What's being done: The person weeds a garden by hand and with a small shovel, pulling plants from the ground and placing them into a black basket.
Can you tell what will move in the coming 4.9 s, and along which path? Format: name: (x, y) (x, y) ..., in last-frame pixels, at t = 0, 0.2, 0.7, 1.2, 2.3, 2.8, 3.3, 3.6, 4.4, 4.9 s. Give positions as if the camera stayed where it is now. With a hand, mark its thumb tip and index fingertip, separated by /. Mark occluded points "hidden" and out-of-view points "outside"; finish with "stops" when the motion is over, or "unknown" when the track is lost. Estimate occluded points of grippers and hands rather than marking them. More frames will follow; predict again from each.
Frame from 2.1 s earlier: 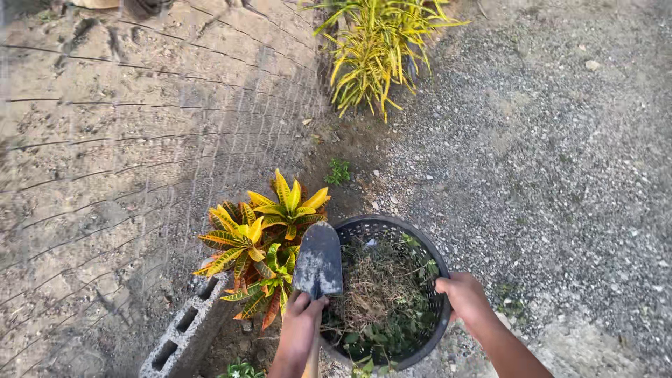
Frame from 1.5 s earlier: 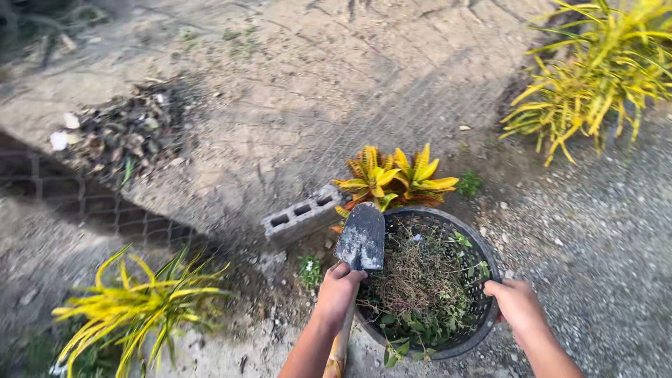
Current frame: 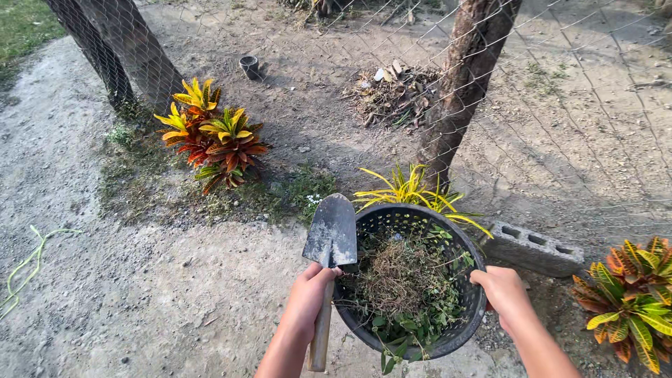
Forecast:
small shovel with wooden handle: (330, 248) (296, 241) (303, 222) (287, 174) (292, 140) (304, 157) (328, 198) (336, 215) (325, 203) (291, 199)
black perforated basket: (407, 281) (388, 273) (380, 265) (363, 239) (343, 223) (343, 233) (367, 261) (381, 264) (390, 263) (390, 263)
left hand: (335, 273)/(335, 280) (302, 263)/(305, 269) (300, 238)/(297, 239) (278, 186)/(283, 189) (280, 146)/(280, 151) (292, 163)/(293, 168) (318, 204)/(320, 206) (327, 219)/(329, 221) (316, 205)/(318, 207) (288, 199)/(285, 203)
right hand: (473, 277)/(472, 285) (441, 262)/(442, 271) (409, 244)/(412, 248) (381, 222)/(382, 222) (339, 209)/(343, 208) (333, 225)/(337, 224) (360, 261)/(364, 260) (374, 268)/(377, 268) (347, 221)/(353, 220) (300, 202)/(303, 202)

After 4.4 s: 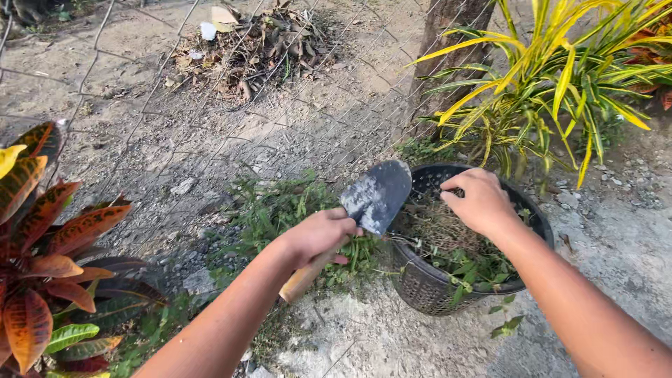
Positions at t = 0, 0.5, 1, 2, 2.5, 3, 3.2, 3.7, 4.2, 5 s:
small shovel with wooden handle: (368, 208) (261, 291) outside outside outside outside outside outside outside outside
bunch of green weeds: hidden hidden (233, 324) (218, 331) (212, 340) (241, 301) (227, 299) (231, 333) (238, 345) (174, 339)
left hand: (354, 231)/(356, 234) (251, 300)/(252, 315) outside outside outside outside outside outside outside outside
right hand: (443, 196)/(445, 187) (308, 264)/(313, 258) (275, 344)/(273, 323) (242, 356)/(231, 329) (218, 332)/(222, 329) (244, 294)/(243, 299) (228, 290)/(228, 299) (243, 343)/(249, 332) (245, 353)/(253, 348) (200, 337)/(205, 332)

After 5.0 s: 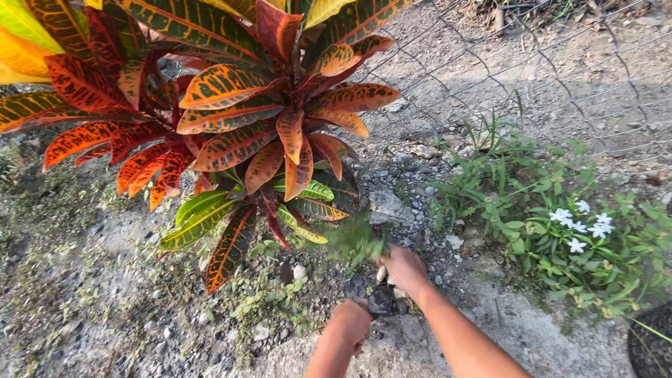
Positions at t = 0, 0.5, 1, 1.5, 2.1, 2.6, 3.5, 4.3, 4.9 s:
small shovel with wooden handle: (369, 298) (343, 311) (368, 330) (354, 284) (371, 273) (377, 281) (389, 294) (457, 318) (466, 306)
bunch of green weeds: (359, 244) (426, 254) (390, 304) (440, 231) (367, 229) (357, 240) (453, 210) (489, 253) (488, 266)
left hand: (365, 299)/(365, 325) (338, 318)/(334, 343) (351, 337)/(349, 357) (347, 293)/(352, 315) (366, 277)/(359, 293) (366, 282)/(357, 299) (388, 314)/(393, 325) (452, 337)/(444, 345) (460, 322)/(451, 330)
right hand: (382, 256)/(383, 253) (431, 229)/(426, 237) (419, 311)/(423, 295) (430, 257)/(431, 247) (384, 250)/(395, 224) (392, 247)/(382, 233) (434, 234)/(440, 242) (511, 273)/(507, 255) (509, 287)/(503, 282)

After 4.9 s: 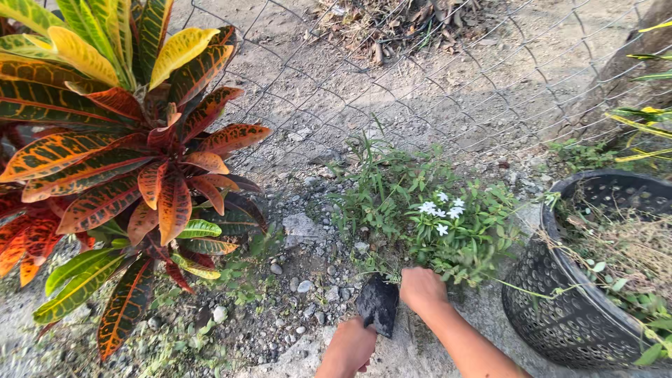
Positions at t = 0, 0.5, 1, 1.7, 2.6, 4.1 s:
small shovel with wooden handle: (376, 310) (393, 312) (393, 307) (391, 309) (394, 304) (397, 279)
bunch of green weeds: (394, 268) (428, 265) (425, 260) (415, 267) (457, 261) (413, 279)
left hand: (372, 326)/(367, 336) (390, 329)/(383, 337) (391, 325)/(384, 334) (386, 328)/(381, 334) (391, 322)/(387, 327) (386, 295)/(379, 297)
right hand: (412, 282)/(409, 279) (442, 273)/(439, 262) (447, 271)/(443, 255) (430, 277)/(438, 275) (442, 270)/(455, 253) (421, 311)/(427, 296)

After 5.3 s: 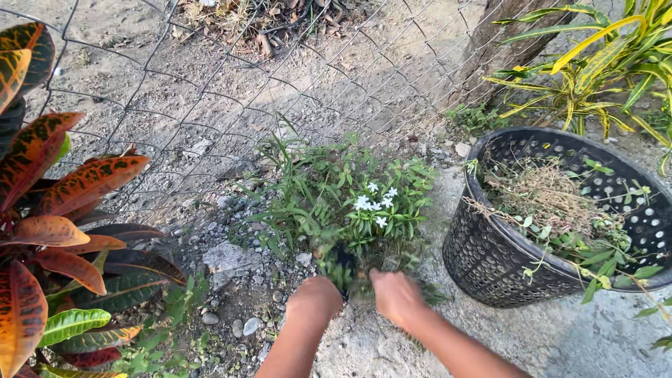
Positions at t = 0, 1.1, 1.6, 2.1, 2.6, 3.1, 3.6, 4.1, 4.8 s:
small shovel with wooden handle: (337, 269) (321, 266) (339, 268) (338, 269) (337, 268) (338, 265) (343, 276) (316, 273) (317, 265)
bunch of green weeds: (359, 273) (367, 252) (367, 248) (380, 241) (374, 260) (369, 249) (356, 242) (332, 255) (334, 254)
left hand: (324, 295)/(317, 293) (314, 291)/(309, 291) (331, 287)/(324, 288) (334, 291)/(326, 288) (333, 292)/(329, 293) (339, 286)/(326, 291) (333, 292)/(326, 292) (307, 286)/(303, 288) (309, 287)/(304, 288)
right hand: (393, 287)/(382, 272) (372, 277)/(371, 277) (398, 257)/(397, 240) (405, 218)/(396, 214) (405, 265)/(404, 262) (397, 262)/(392, 244) (384, 248)/(377, 244) (370, 263)/(352, 243) (358, 282)/(355, 278)

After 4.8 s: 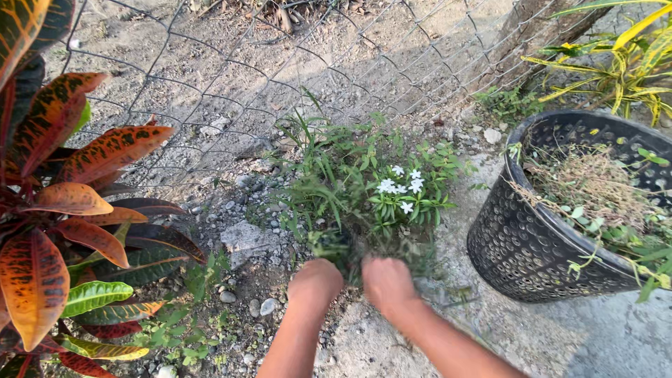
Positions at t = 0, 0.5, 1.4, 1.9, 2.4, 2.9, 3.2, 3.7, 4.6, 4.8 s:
small shovel with wooden handle: (335, 254) (335, 256) (336, 260) (293, 281) (292, 286) (299, 282) (299, 282) (284, 274) (285, 259) (295, 250)
bunch of green weeds: (352, 244) (350, 245) (355, 220) (373, 288) (329, 208) (291, 221) (284, 231) (348, 200) (345, 182) (305, 199)
left hand: (327, 277)/(320, 277) (328, 278)/(319, 278) (329, 270)/(319, 275) (270, 300)/(272, 310) (286, 308)/(286, 316) (295, 289)/(301, 310) (296, 290)/(301, 307) (278, 287)/(277, 306) (281, 268)/(281, 281) (294, 272)/(291, 274)
right hand: (377, 274)/(374, 269) (391, 258)/(380, 246) (390, 239)/(386, 236) (376, 300)/(380, 278) (325, 237)/(336, 222) (311, 247)/(311, 232) (312, 249)/(314, 243) (325, 231)/(329, 225) (340, 213)/(359, 196) (320, 225)/(321, 197)

